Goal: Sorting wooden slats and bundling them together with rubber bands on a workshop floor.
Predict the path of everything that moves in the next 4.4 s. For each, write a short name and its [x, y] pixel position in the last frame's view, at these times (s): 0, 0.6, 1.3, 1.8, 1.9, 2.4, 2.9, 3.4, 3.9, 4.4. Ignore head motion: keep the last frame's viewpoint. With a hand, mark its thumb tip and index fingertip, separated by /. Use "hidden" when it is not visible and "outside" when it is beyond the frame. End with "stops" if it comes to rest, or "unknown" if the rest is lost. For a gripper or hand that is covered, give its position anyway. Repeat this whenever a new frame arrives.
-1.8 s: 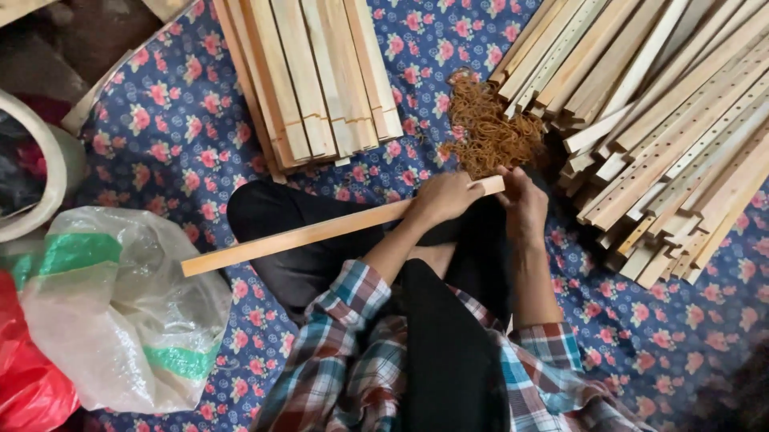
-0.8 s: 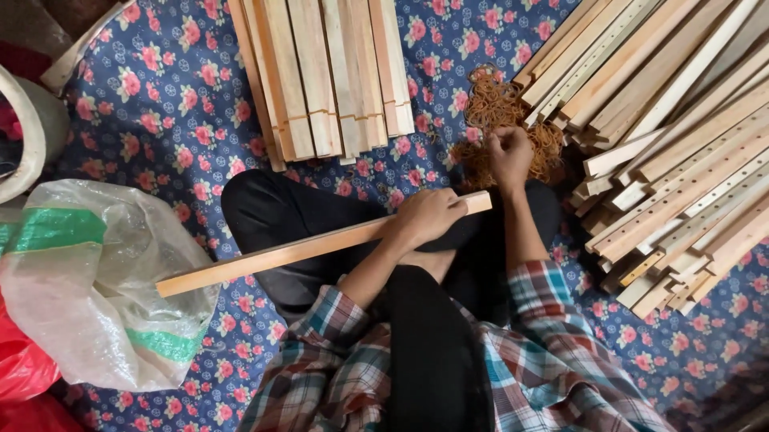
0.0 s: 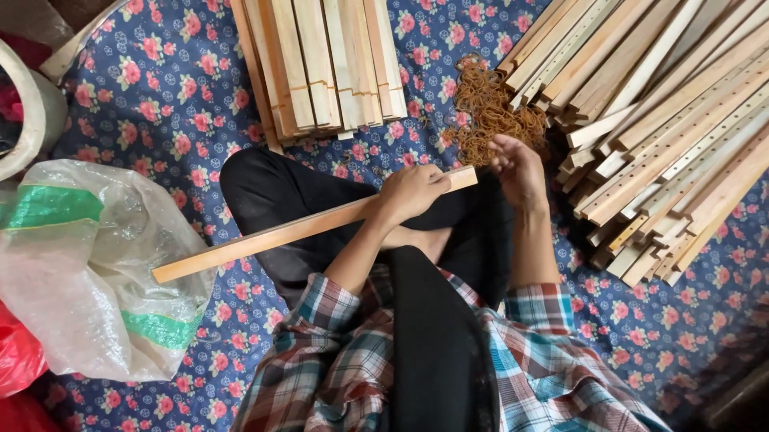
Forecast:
pale wooden slat bundle: [315, 224] [320, 223] [323, 219] [356, 214] [365, 220] [314, 194] [375, 100] [415, 93] [425, 95] [425, 95]
tan rubber band: [494, 154] [464, 180] [445, 176] [483, 182] [484, 185] [469, 203] [426, 222] [418, 225] [426, 231] [426, 226]
left hand: [450, 182]/[442, 185] [448, 188]/[441, 178] [438, 171]/[443, 164] [467, 164]/[473, 154] [479, 188]/[487, 174] [456, 201]/[458, 202] [475, 159]/[481, 99] [442, 109]/[434, 101] [451, 109]/[440, 108] [449, 102]/[433, 101]
right hand: [506, 146]/[496, 134] [460, 193]/[467, 155] [452, 187]/[464, 179] [516, 220]/[527, 194] [507, 206]/[518, 177] [479, 200]/[482, 178] [427, 238]/[416, 232] [411, 229]/[401, 221] [415, 235]/[406, 221] [410, 238]/[410, 219]

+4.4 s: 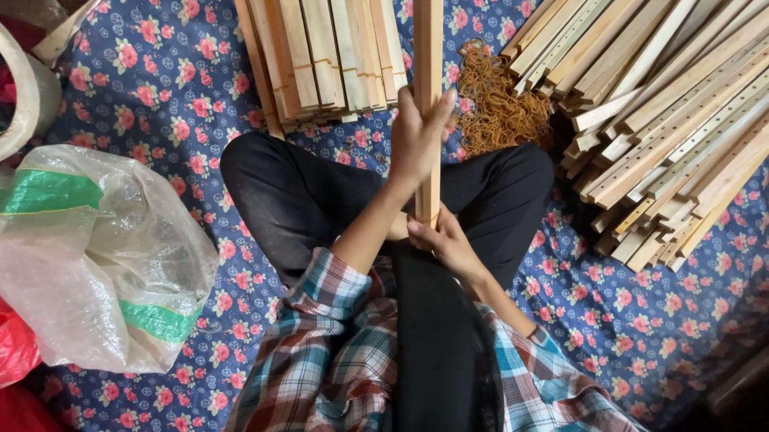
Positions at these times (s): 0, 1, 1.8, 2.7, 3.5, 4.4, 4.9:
pale wooden slat bundle: [428, 84] [461, 99] [413, 175] [365, 209] [362, 220] [358, 215] [364, 234]
tan rubber band: [428, 216] hidden [281, 256] [258, 278] [248, 290] [236, 299] [244, 306]
tan rubber band: hidden hidden hidden hidden [469, 179] [478, 172] [479, 164]
left hand: [452, 89]/[435, 90] [418, 157]/[408, 120] [369, 213]/[375, 184] [450, 158]/[439, 164] [449, 166]/[451, 169] [454, 156]/[444, 148] [467, 183]/[458, 165]
right hand: [412, 228]/[411, 210] [554, 108]/[552, 79] [539, 99]/[554, 84] [445, 115]/[449, 118] [468, 174]/[476, 149] [514, 221]/[499, 244] [501, 151]/[507, 128]

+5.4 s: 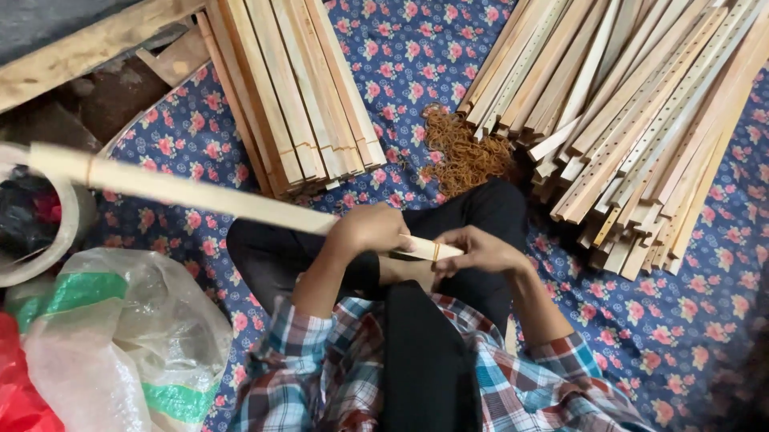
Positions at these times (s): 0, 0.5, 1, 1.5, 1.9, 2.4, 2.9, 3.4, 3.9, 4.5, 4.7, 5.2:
pale wooden slat bundle: [276, 214] [417, 108] [408, 109] [358, 88] [295, 65] [284, 49] [285, 49] [300, 59] stops
orange-brown wooden slat bundle: hidden hidden hidden hidden hidden hidden [646, 63] [652, 72] [634, 58] [647, 77] [595, 124] [569, 153]
tan rubber band: [89, 170] [173, 85] [249, 7] outside hidden hidden hidden hidden hidden hidden hidden hidden
tan rubber band: [435, 251] [435, 235] [425, 232] hidden hidden hidden hidden hidden hidden hidden hidden hidden
left hand: [409, 244]/[405, 246] [449, 215]/[427, 186] [433, 226]/[417, 200] [397, 208]/[381, 183] [333, 142]/[316, 130] [317, 126]/[290, 104] [349, 139]/[330, 108] [512, 217]/[510, 207] [526, 168]/[521, 168] [525, 164]/[523, 169] [533, 180]/[533, 181] [516, 204]/[518, 194]
right hand: [438, 271]/[429, 258] [431, 245]/[424, 240] [416, 242]/[414, 242] [386, 232]/[380, 212] [328, 158]/[325, 151] [318, 145]/[312, 135] [357, 152]/[357, 137] [577, 143]/[587, 136] [561, 131]/[577, 117] [544, 164]/[555, 148] [495, 228]/[508, 213] [572, 201]/[579, 187]

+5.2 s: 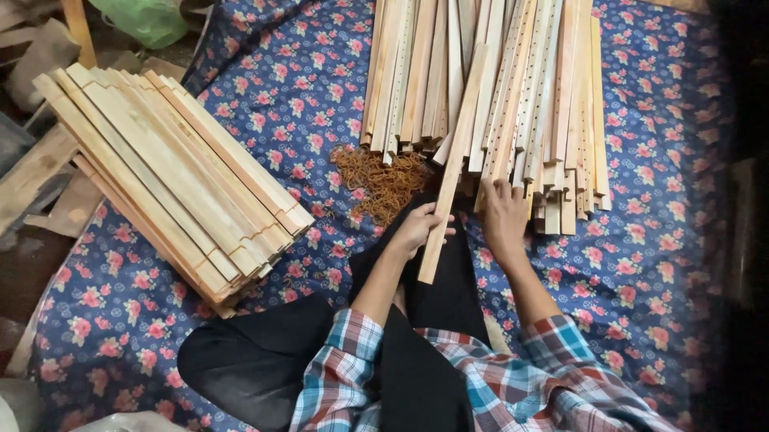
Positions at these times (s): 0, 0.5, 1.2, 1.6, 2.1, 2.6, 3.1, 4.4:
orange-brown wooden slat bundle: [455, 160] [451, 164] [438, 184] [386, 214] [366, 261] [351, 266] [351, 276] [298, 355]
left hand: [438, 218]/[438, 205] [435, 215]/[437, 206] [425, 235]/[417, 212] [346, 301]/[332, 270] [326, 344]/[318, 314] [310, 365]/[304, 332] [319, 346]/[307, 318] [372, 250]/[372, 255]
right hand: [483, 196]/[482, 182] [486, 197]/[476, 185] [441, 247]/[424, 240] [431, 156]/[434, 149] [422, 170]/[439, 158] [412, 172]/[429, 154] [421, 168]/[442, 136] [386, 228]/[387, 222]

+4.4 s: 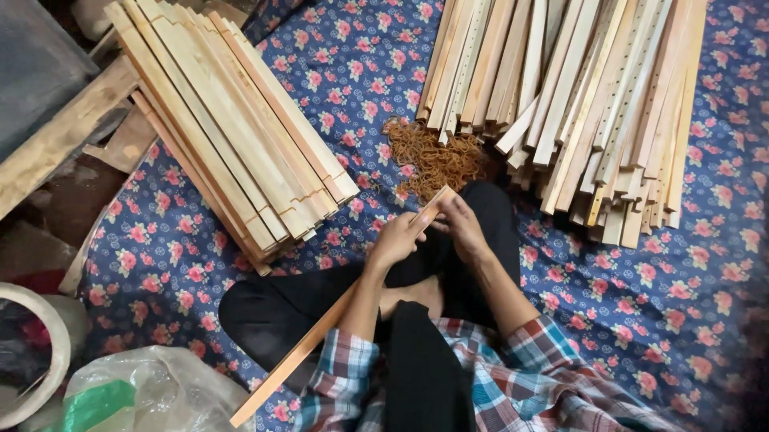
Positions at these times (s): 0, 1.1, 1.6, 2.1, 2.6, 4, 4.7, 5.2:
orange-brown wooden slat bundle: [345, 305] [345, 291] [345, 290] [336, 303] [359, 303] [382, 136] [388, 144] [417, 172]
tan rubber band: hidden [426, 194] [446, 189] [416, 211] [429, 216] [413, 256] [413, 274] [372, 313]
left hand: [427, 219]/[423, 224] [412, 200]/[411, 201] [412, 205]/[414, 209] [399, 211]/[396, 214] [422, 237]/[416, 233] [421, 198]/[403, 171] [425, 217]/[410, 188] [365, 295]/[371, 264]
right hand: [443, 199]/[443, 194] [426, 195]/[429, 190] [457, 172]/[457, 164] [436, 235]/[435, 230] [449, 218]/[445, 194] [410, 251]/[403, 241] [403, 277]/[394, 273] [523, 66]/[538, 18]

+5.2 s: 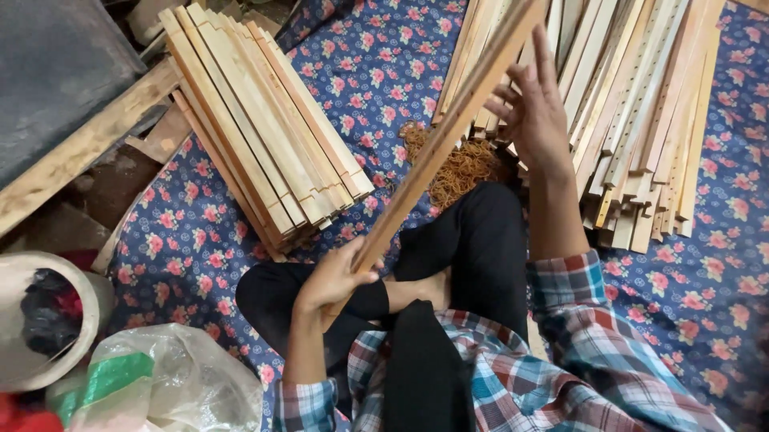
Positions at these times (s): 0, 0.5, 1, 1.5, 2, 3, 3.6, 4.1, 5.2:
orange-brown wooden slat bundle: [427, 166] [383, 237] [371, 256] [368, 256] [364, 268] [370, 273] [356, 289] stops
tan rubber band: [376, 296] [333, 332] [288, 368] [288, 373] [281, 377] [288, 383] [257, 379] [260, 386] [264, 384]
tan rubber band: hidden hidden hidden hidden [421, 209] [434, 208] [442, 210] [422, 211] [426, 209]
left hand: [371, 280]/[378, 251] [393, 250]/[384, 255] [412, 198]/[410, 204] [409, 199]/[410, 214] [408, 210]/[408, 208] [411, 211]/[415, 218] [426, 223]/[424, 235] [413, 208]/[413, 210] [425, 220]/[417, 205]
right hand: [528, 66]/[543, 26] [459, 134]/[462, 114] [434, 148]/[438, 133] [400, 260]/[404, 243] [418, 211]/[423, 208] [442, 208]/[450, 187] [435, 218]/[444, 184] [428, 215]/[441, 181] [436, 211]/[447, 179]

